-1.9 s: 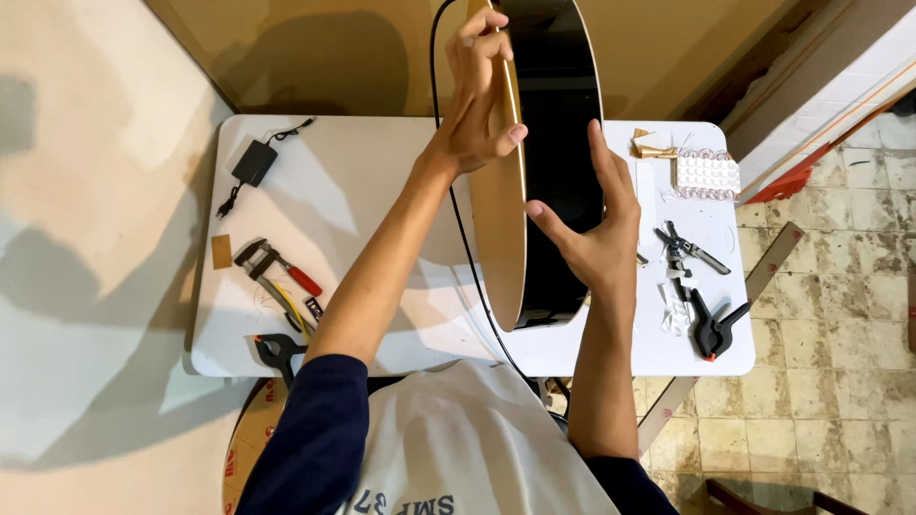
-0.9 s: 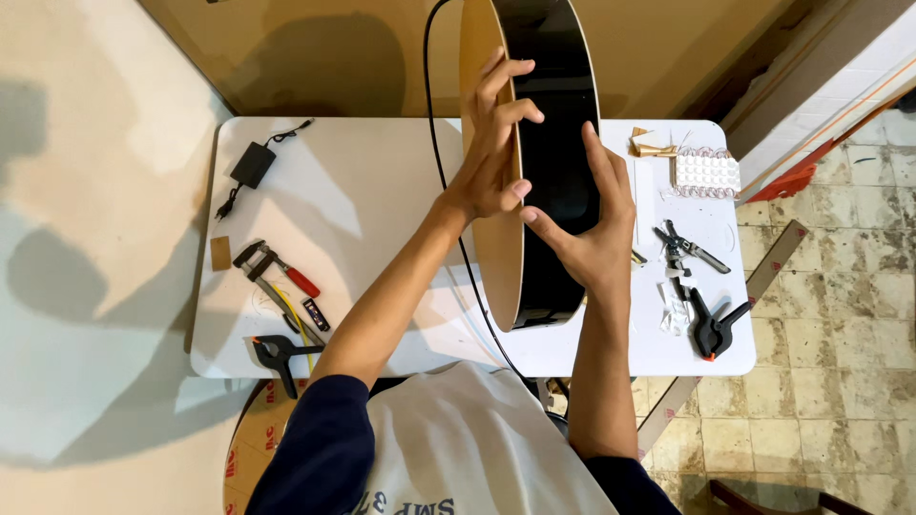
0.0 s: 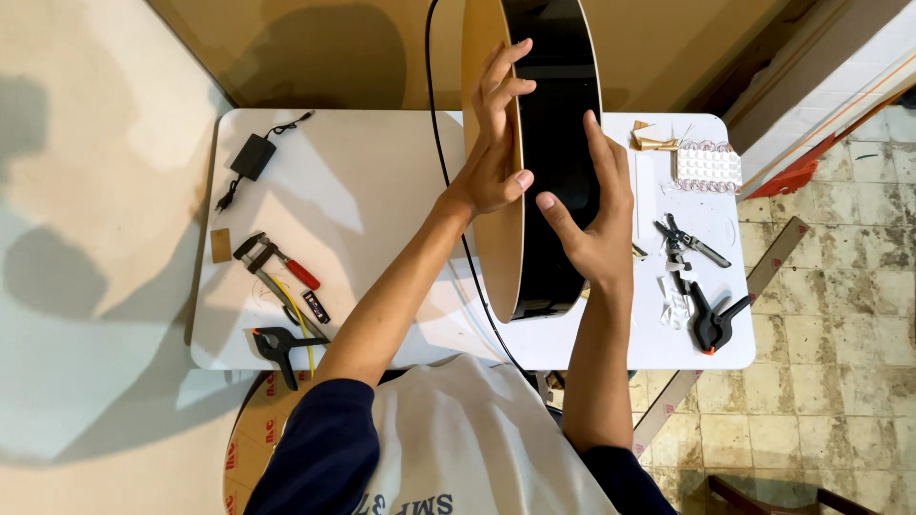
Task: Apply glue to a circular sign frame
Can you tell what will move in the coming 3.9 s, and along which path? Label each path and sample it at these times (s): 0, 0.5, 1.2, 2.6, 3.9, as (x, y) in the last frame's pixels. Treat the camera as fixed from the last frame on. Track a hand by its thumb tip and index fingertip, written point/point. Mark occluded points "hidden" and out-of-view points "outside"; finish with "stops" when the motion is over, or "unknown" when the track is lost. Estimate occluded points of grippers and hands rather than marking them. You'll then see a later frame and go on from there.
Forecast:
left hand: (534, 169)/(537, 89) (539, 173)/(540, 96) (535, 174)/(524, 103) (533, 167)/(542, 89) (534, 158)/(521, 96)
right hand: (542, 190)/(589, 116) (554, 201)/(593, 122) (562, 190)/(595, 124) (558, 186)/(592, 118) (555, 188)/(590, 118)

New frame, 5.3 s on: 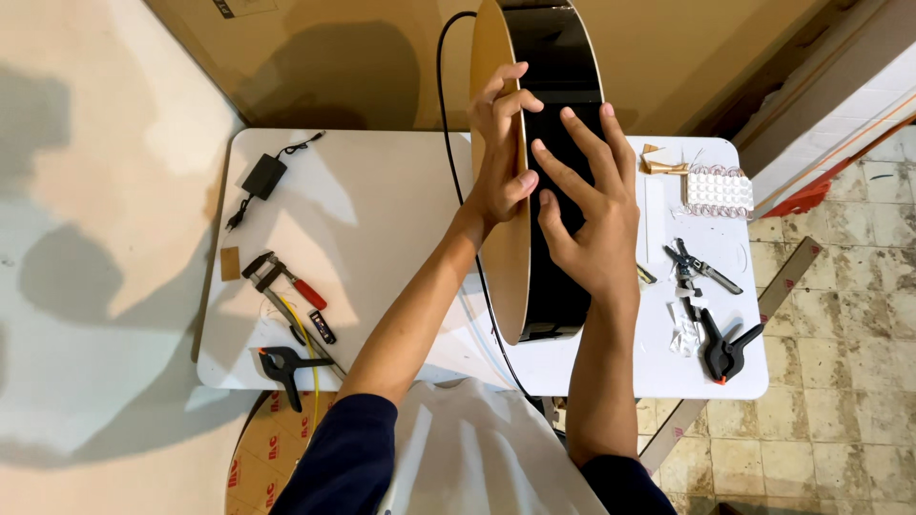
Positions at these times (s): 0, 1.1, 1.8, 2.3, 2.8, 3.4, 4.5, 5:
round black-rimmed sign frame with cable: (541, 164) (548, 167) (544, 164) (546, 169) (549, 172) (553, 172) (558, 179) (552, 171)
white glue bottle with thin nozzle: hidden hidden hidden hidden hidden hidden (634, 286) (702, 242)
left hand: (535, 165)/(540, 109) (534, 167)/(534, 113) (532, 170)/(538, 108) (531, 174)/(537, 117) (534, 174)/(542, 117) (537, 172)/(537, 120) (541, 186)/(536, 124) (536, 179)/(535, 127)
right hand: (550, 183)/(533, 145) (555, 190)/(539, 154) (555, 190)/(536, 153) (556, 205)/(544, 178) (565, 200)/(552, 178) (570, 198)/(554, 180) (630, 280)/(645, 279) (716, 242)/(715, 235)

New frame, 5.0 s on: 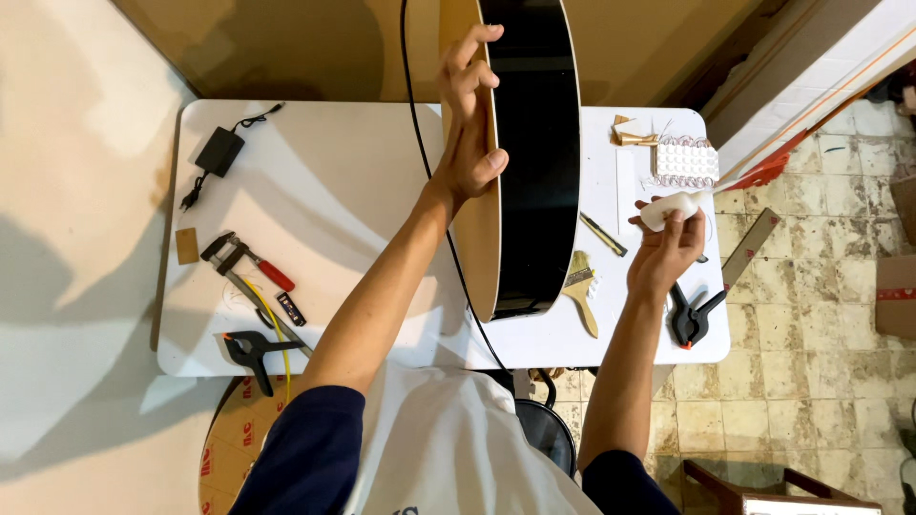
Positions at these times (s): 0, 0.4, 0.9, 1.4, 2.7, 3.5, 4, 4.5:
round black-rimmed sign frame with cable: (515, 136) (510, 138) (505, 138) (506, 138) (500, 144) stops
white glue bottle with thin nozzle: (667, 212) (658, 156) (638, 144) (641, 156) (626, 119) (620, 126) stops
left hand: (499, 144)/(498, 89) (497, 148)/(499, 90) (498, 150)/(500, 68) (498, 146)/(491, 75) (494, 152)/(497, 67) stops
right hand: (680, 210)/(679, 205) (658, 165)/(655, 117) (641, 155)/(631, 112) (646, 168)/(631, 131) (628, 122)/(620, 144) (622, 131)/(628, 144) stops

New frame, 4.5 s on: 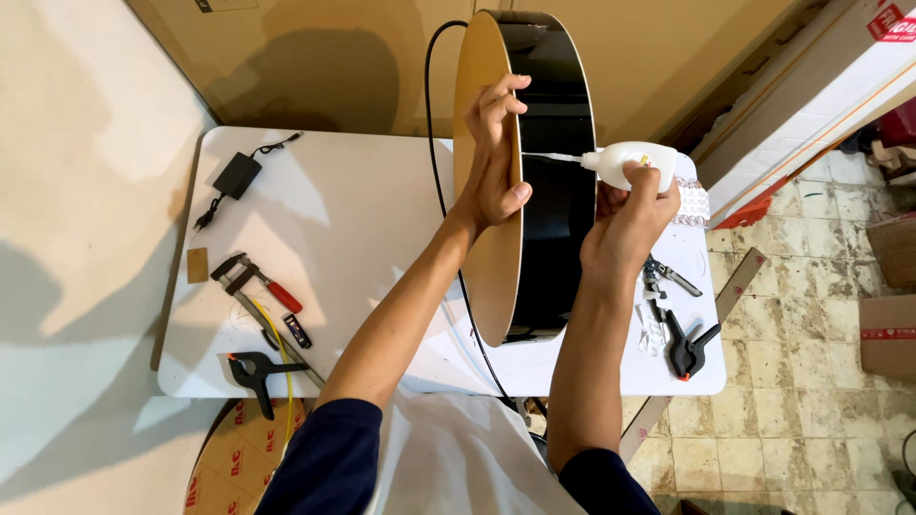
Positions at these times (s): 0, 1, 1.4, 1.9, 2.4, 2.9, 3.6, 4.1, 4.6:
white glue bottle with thin nozzle: (633, 164) (632, 166) (631, 164) (630, 164) (637, 165) (684, 203) hidden hidden hidden
right hand: (633, 168)/(641, 179) (639, 174)/(639, 177) (637, 171)/(641, 176) (634, 170)/(640, 175) (638, 168)/(641, 188) (689, 207)/(688, 188) (583, 260)/(580, 265) (568, 277)/(567, 276) (635, 282)/(654, 269)

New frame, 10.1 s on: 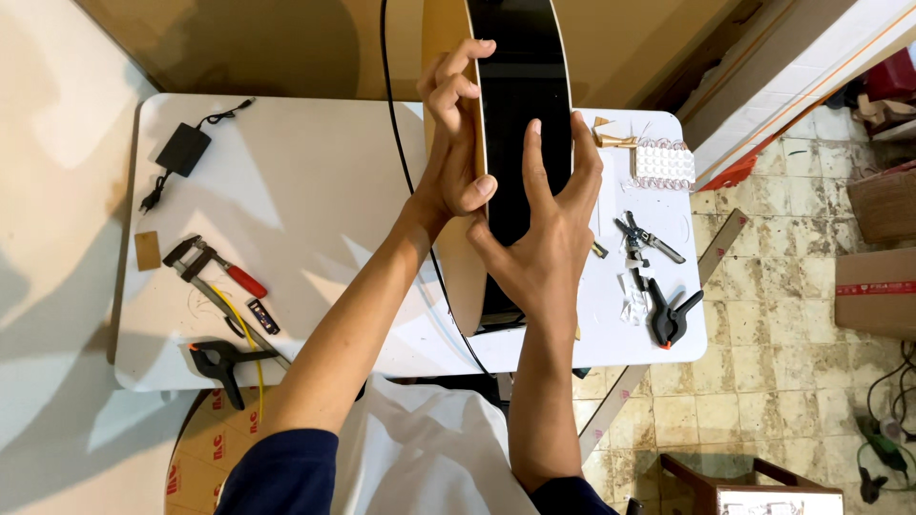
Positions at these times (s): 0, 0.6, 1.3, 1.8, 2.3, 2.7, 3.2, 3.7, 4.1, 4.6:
round black-rimmed sign frame with cable: (504, 150) (502, 144) (495, 166) (490, 171) (487, 185) (506, 220) (537, 247) (532, 188) (526, 180) (497, 152)
left hand: (492, 171)/(480, 97) (489, 177)/(482, 101) (490, 291)/(465, 180) (484, 283)/(465, 192) (452, 264)/(468, 186) (453, 84)/(472, 25) (520, 138)/(523, 67) (530, 129)/(509, 46) (503, 150)/(470, 48) (478, 142)/(468, 59)
right hand: (479, 208)/(532, 123) (479, 207)/(534, 123) (526, 185)/(532, 123) (526, 189)/(531, 126) (524, 264)/(603, 203) (538, 359)/(574, 306) (543, 401)/(578, 357) (539, 337)/(566, 286) (593, 233)/(620, 166) (489, 148)/(502, 78)

